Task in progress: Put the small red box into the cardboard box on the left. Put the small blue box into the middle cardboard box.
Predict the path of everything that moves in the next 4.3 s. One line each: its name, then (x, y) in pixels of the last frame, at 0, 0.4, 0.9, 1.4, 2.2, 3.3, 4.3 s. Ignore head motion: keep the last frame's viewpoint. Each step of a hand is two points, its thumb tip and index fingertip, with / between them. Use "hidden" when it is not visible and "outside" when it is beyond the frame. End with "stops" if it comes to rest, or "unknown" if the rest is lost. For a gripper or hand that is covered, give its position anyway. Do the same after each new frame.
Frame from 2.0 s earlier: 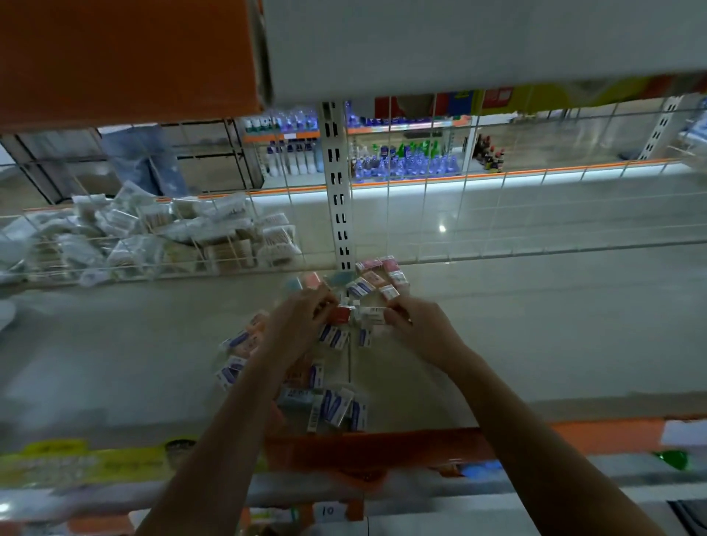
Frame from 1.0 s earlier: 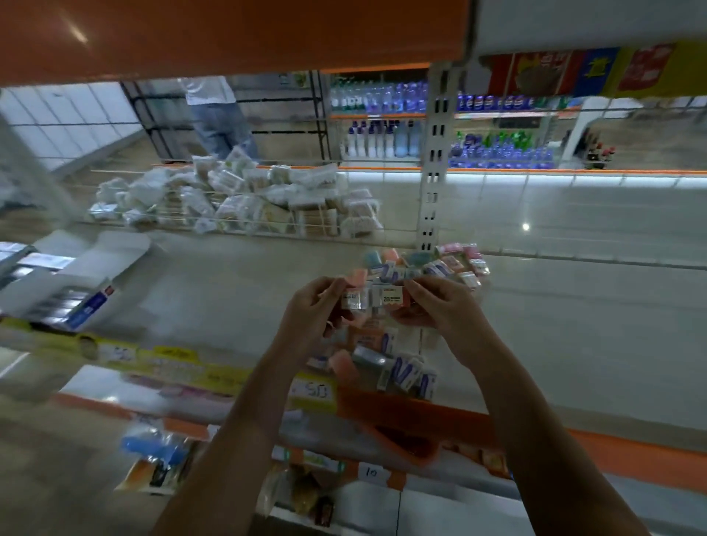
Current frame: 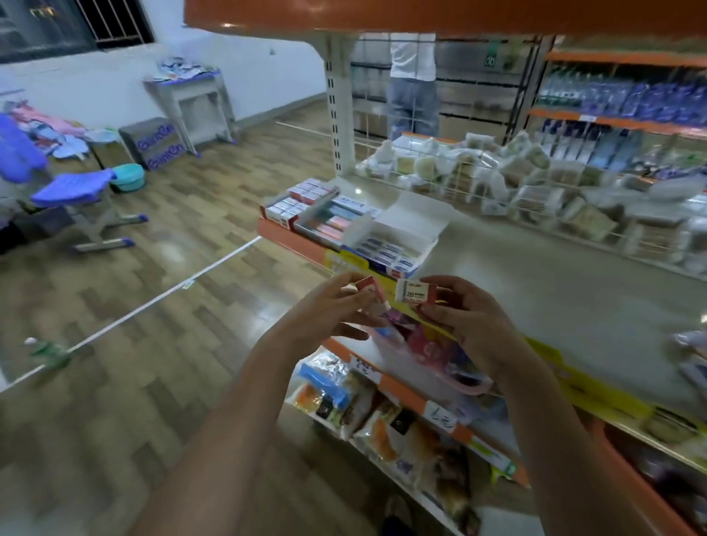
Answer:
small red and white box: (370, 292) (329, 233) (283, 193) (267, 180) (295, 189) hidden hidden
small red and white box: (415, 292) (369, 222) (310, 189) (286, 192) hidden hidden hidden
left hand: (374, 290)/(380, 288) (339, 248)/(330, 227) (289, 204)/(290, 187) (268, 188)/(271, 173) (298, 195)/(305, 183) (380, 203)/(396, 196) outside
right hand: (421, 310)/(418, 284) (366, 239)/(369, 216) (312, 196)/(313, 181) (285, 195)/(292, 187) (308, 203)/(320, 196) (388, 209)/(404, 200) outside

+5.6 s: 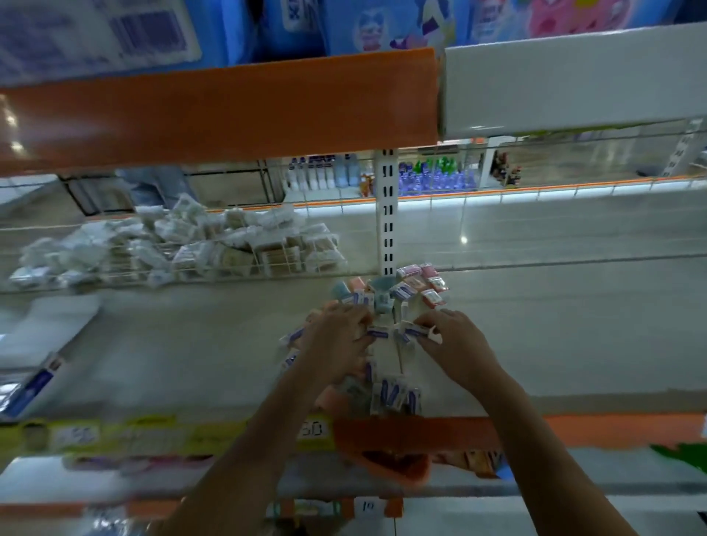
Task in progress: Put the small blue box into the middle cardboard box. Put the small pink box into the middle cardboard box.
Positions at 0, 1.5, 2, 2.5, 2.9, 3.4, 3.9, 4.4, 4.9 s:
white eraser with navy stripe: (378, 332) outside outside outside hidden hidden hidden hidden hidden
white eraser with navy stripe: (418, 330) (32, 358) (36, 371) hidden hidden hidden hidden hidden hidden
left hand: (375, 329)/(372, 312) outside outside/(1, 338) outside/(18, 340) (21, 353)/(40, 345) (22, 352)/(46, 348) (36, 356)/(52, 363) (84, 357)/(116, 339) (280, 386)/(292, 354)
right hand: (415, 332)/(411, 321) (34, 351)/(35, 342) (44, 357)/(41, 357) (36, 354)/(45, 350) (47, 355)/(72, 343) (50, 356)/(77, 342) (55, 356)/(82, 345) (105, 370)/(135, 343) (304, 403)/(323, 373)

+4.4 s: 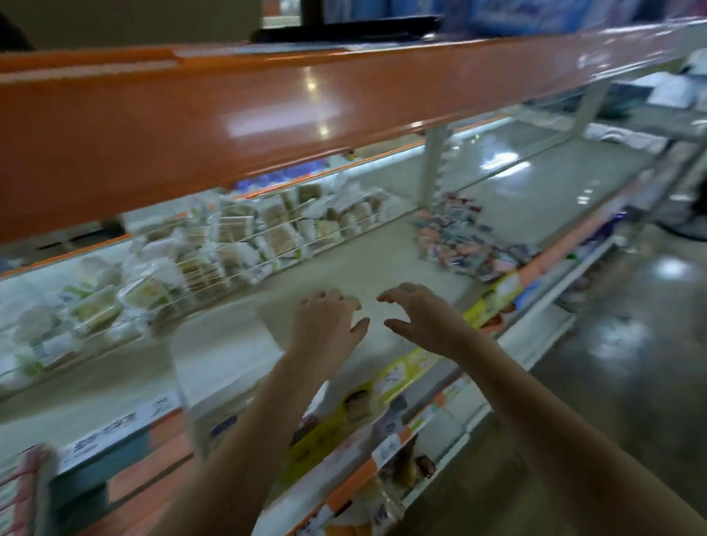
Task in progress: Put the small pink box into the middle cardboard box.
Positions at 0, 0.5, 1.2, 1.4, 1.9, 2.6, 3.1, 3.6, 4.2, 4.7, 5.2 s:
small blue box: hidden hidden (474, 255) (477, 249) (461, 267) (329, 338) (152, 432) (47, 514) outside outside (114, 498)
small pink box: hidden hidden hidden (500, 249) (505, 261) (358, 321) (201, 394) (129, 424) (54, 511) (74, 519) hidden
left hand: (370, 312)/(361, 297) (482, 268)/(464, 253) (480, 260)/(471, 245) (474, 253)/(473, 238) (446, 265)/(457, 270) (311, 346)/(323, 327) (154, 449)/(142, 416) (57, 531)/(49, 490) outside outside (115, 496)/(106, 447)
right hand: (383, 318)/(378, 293) (503, 268)/(493, 252) (494, 253)/(488, 247) (505, 251)/(498, 241) (526, 265)/(495, 250) (364, 309)/(363, 313) (206, 402)/(191, 372) (116, 444)/(97, 421) (52, 524)/(28, 497) (65, 521)/(46, 504) (150, 431)/(148, 403)

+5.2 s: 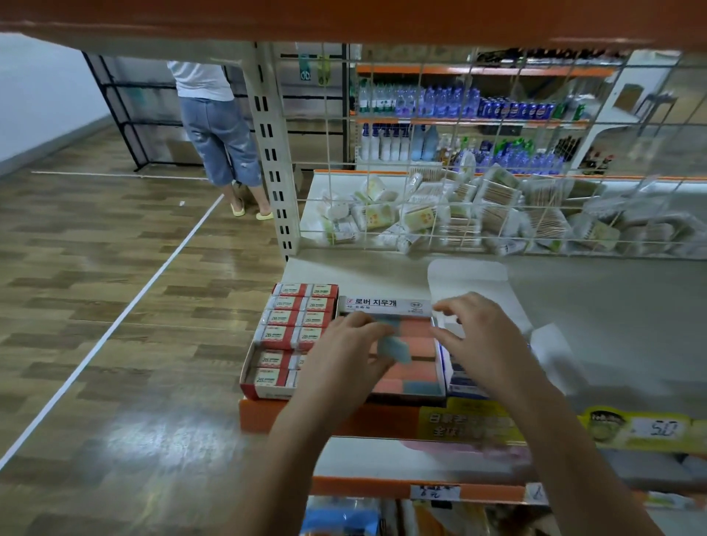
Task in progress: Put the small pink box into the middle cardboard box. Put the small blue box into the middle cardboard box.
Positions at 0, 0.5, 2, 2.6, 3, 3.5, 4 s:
small blue box: (394, 349) (421, 365) hidden hidden hidden hidden hidden
white eraser with navy stripe: hidden hidden hidden outside outside (536, 334) (384, 327)
small blue box: hidden hidden hidden hidden outside (607, 342) (422, 343)
left hand: (398, 348)/(401, 311) (426, 360)/(421, 337) outside outside outside (513, 344)/(533, 327) (367, 338)/(379, 318)
right hand: (428, 319)/(428, 299) (439, 337)/(441, 330) outside outside outside (588, 361)/(592, 325) (408, 358)/(409, 327)

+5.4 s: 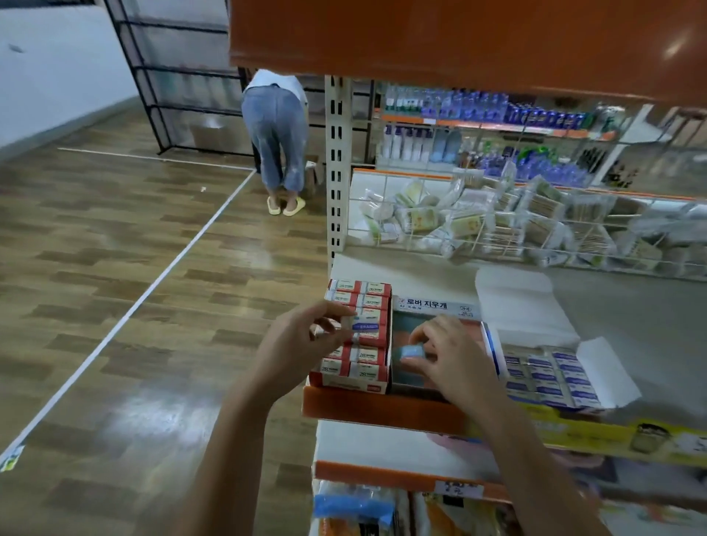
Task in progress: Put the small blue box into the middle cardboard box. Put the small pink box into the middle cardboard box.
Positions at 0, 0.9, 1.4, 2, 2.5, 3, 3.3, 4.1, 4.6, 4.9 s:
white eraser with navy stripe: (365, 325) (544, 329) hidden hidden hidden hidden hidden hidden hidden hidden
left hand: (351, 328)/(356, 314) (543, 315)/(545, 305) (547, 334)/(543, 325) (540, 341)/(530, 345) (671, 340)/(656, 330) outside outside outside outside outside
right hand: (397, 352)/(405, 338) (615, 342)/(614, 328) (612, 356)/(608, 335) (611, 354)/(605, 330) (670, 373)/(674, 348) outside outside outside outside outside

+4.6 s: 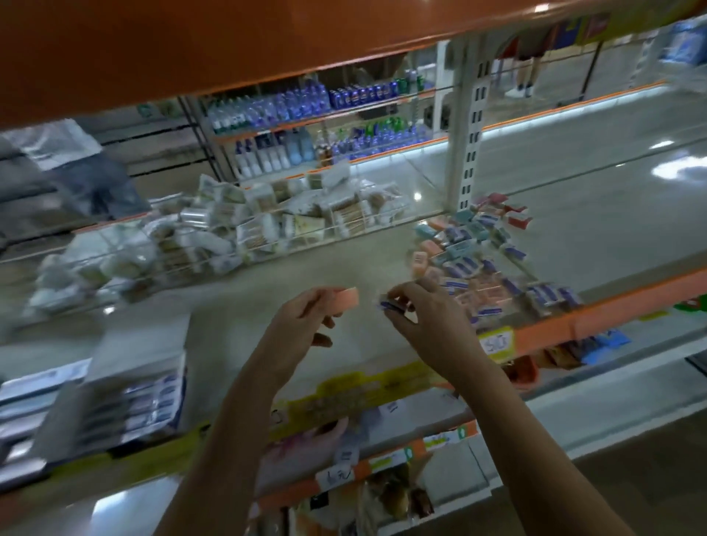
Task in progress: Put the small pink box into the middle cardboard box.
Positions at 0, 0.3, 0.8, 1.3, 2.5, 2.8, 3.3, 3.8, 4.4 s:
small pink box: (345, 300) (214, 331) (19, 386) (12, 400) (2, 410) (5, 407) (11, 405) (15, 402) (14, 399)
white eraser with navy stripe: (392, 306) (275, 315) (98, 383) (96, 384) hidden hidden (96, 372) (91, 385) hidden
left hand: (331, 292)/(347, 291) (217, 341)/(212, 319) (26, 395)/(21, 367) (13, 407)/(15, 377) (2, 419)/(8, 387) (4, 417)/(10, 385) (12, 415)/(16, 384) (16, 411)/(20, 382) (17, 407)/(20, 377)
right hand: (384, 304)/(388, 295) (266, 315)/(271, 305) (88, 389)/(90, 372) (104, 388)/(90, 374) (93, 385)/(92, 375) (96, 383)/(92, 373) (75, 377)/(85, 366) (81, 386)/(89, 375) (92, 387)/(93, 388)

